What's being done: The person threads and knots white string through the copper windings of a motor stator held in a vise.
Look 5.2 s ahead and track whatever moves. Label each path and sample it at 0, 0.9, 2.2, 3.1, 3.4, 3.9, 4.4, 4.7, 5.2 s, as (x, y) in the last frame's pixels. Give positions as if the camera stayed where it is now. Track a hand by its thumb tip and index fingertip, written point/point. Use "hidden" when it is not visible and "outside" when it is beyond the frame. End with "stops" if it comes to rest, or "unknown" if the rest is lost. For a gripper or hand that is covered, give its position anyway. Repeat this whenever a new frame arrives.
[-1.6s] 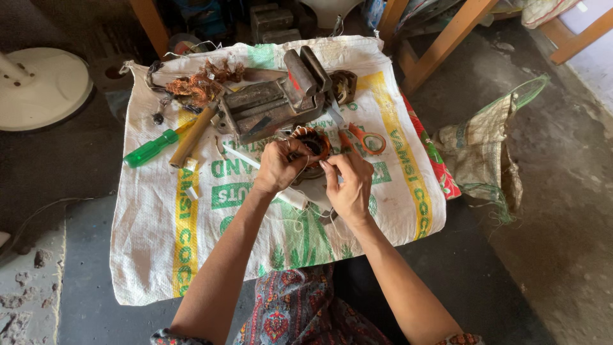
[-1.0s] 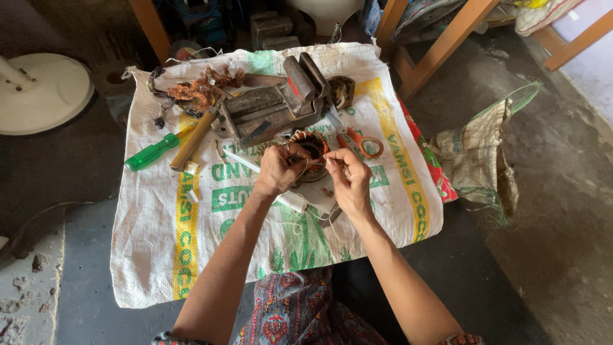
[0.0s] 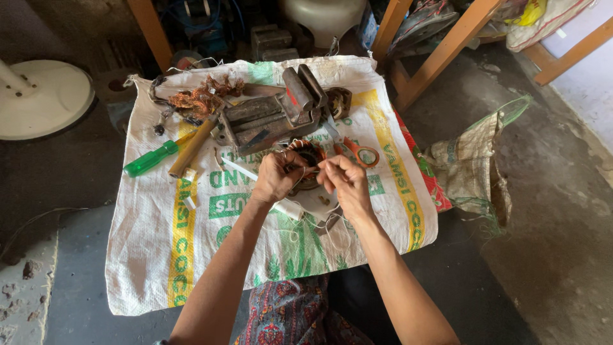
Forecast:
white string: (311, 172) (312, 171) (315, 193) (304, 180) (304, 180) (308, 185) (309, 184) (306, 182) (306, 180)
right hand: (326, 165)/(319, 167) (325, 157)/(323, 163) (321, 190)/(327, 189) (310, 190)/(316, 191) (311, 190)/(313, 189) (319, 190)/(321, 189) (316, 192)/(322, 192) (312, 190)/(318, 194) (312, 188)/(318, 188)

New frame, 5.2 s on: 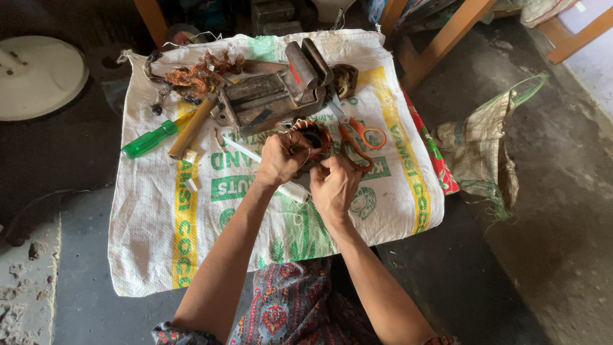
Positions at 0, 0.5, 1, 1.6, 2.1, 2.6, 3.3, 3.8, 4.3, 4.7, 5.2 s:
white string: (311, 160) (310, 161) (311, 161) (309, 160) (307, 160) (308, 154) (308, 153) (328, 145) (326, 151) (327, 147) (325, 153)
left hand: (305, 152)/(306, 149) (310, 152)/(306, 150) (310, 152)/(306, 149) (310, 151)/(306, 147) (312, 152)/(306, 149) (312, 152)/(306, 146) (314, 154)/(307, 147) stops
right hand: (317, 168)/(323, 168) (319, 171)/(319, 170) (320, 167)/(322, 167) (317, 160)/(328, 158) (345, 144)/(348, 141) (320, 140)/(317, 137) (314, 132)/(305, 129) (344, 83)/(348, 84) (341, 107)/(345, 107) (329, 108)/(328, 105) (329, 157)/(333, 153)

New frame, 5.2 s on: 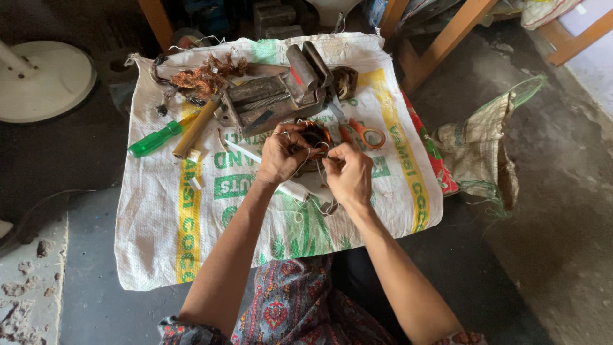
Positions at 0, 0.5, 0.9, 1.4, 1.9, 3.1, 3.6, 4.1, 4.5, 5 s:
white string: (324, 153) (324, 150) (320, 151) (309, 160) (319, 155) (333, 143) (333, 113) (324, 128) (321, 148) (341, 114)
right hand: (327, 158)/(331, 154) (329, 155)/(332, 156) (324, 161)/(323, 160) (297, 172)/(306, 165) (321, 158)/(323, 150) (358, 125)/(360, 139) (423, 34)/(381, 42) (374, 111)/(367, 87) (323, 143)/(315, 137) (403, 50)/(397, 54)

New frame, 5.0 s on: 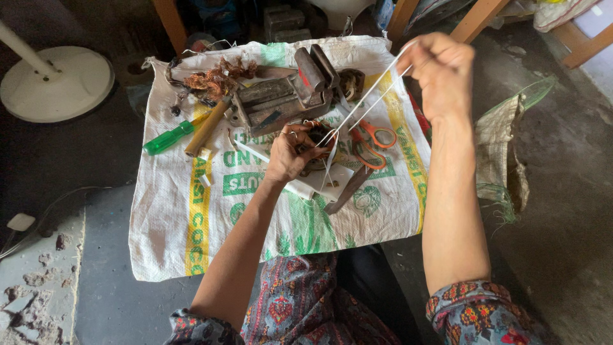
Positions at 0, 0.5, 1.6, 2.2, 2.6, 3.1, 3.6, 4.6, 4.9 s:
white string: (351, 115) (331, 143) (330, 145) (337, 143) (357, 122) (326, 142) (330, 142) (333, 150) (329, 154)
right hand: (412, 53)/(406, 56) (367, 123)/(357, 101) (338, 156)/(341, 137) (353, 142)/(356, 138) (423, 77)/(421, 79) (345, 113)/(338, 104) (347, 133)/(345, 132) (342, 148)/(345, 158) (332, 162)/(335, 156)

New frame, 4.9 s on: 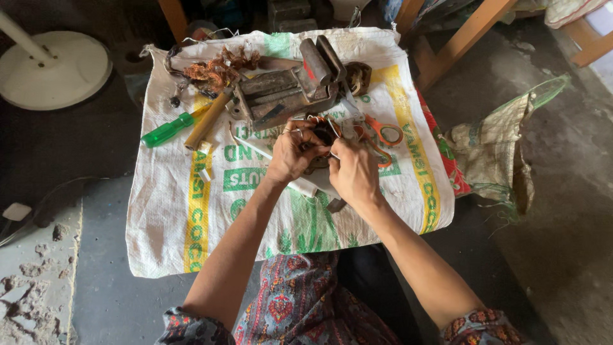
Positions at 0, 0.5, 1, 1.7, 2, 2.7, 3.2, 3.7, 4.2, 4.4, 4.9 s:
white string: (331, 149) (336, 155) (335, 154) (333, 158) (330, 156) (334, 135) (335, 141) (338, 147) (332, 165) (340, 149) (335, 140)
right hand: (334, 158)/(337, 153) (341, 157)/(338, 155) (335, 156)/(332, 152) (335, 164)/(333, 160) (336, 174)/(336, 169) (334, 142)/(339, 136) (337, 147)/(341, 143) (337, 154)/(341, 152) (331, 172)/(336, 168) (335, 155)/(341, 151) (337, 146)/(344, 140)

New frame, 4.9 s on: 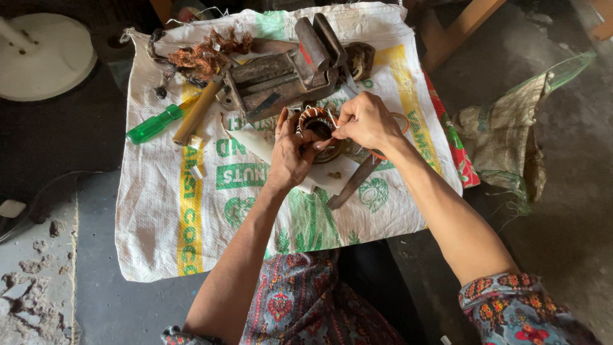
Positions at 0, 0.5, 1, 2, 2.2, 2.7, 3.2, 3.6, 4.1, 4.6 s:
white string: (333, 129) (329, 146) (325, 158) (339, 135) (340, 131) (334, 131) (334, 132) (332, 134) (334, 135) (337, 132)
left hand: (325, 145)/(321, 137) (322, 143)/(317, 135) (322, 143)/(317, 135) (332, 160)/(309, 123) (334, 152)/(333, 135) (312, 151)/(319, 142) (322, 151)/(319, 139) (315, 152)/(315, 145) (315, 147)/(318, 139) (323, 147)/(325, 133)
right hand: (335, 136)/(342, 129) (334, 153)/(337, 151) (326, 165)/(332, 165) (341, 143)/(349, 142) (345, 141)/(347, 142) (328, 149)/(338, 151) (331, 149)/(336, 150) (329, 154)/(338, 155) (334, 148)/(340, 138) (334, 144)/(340, 147)

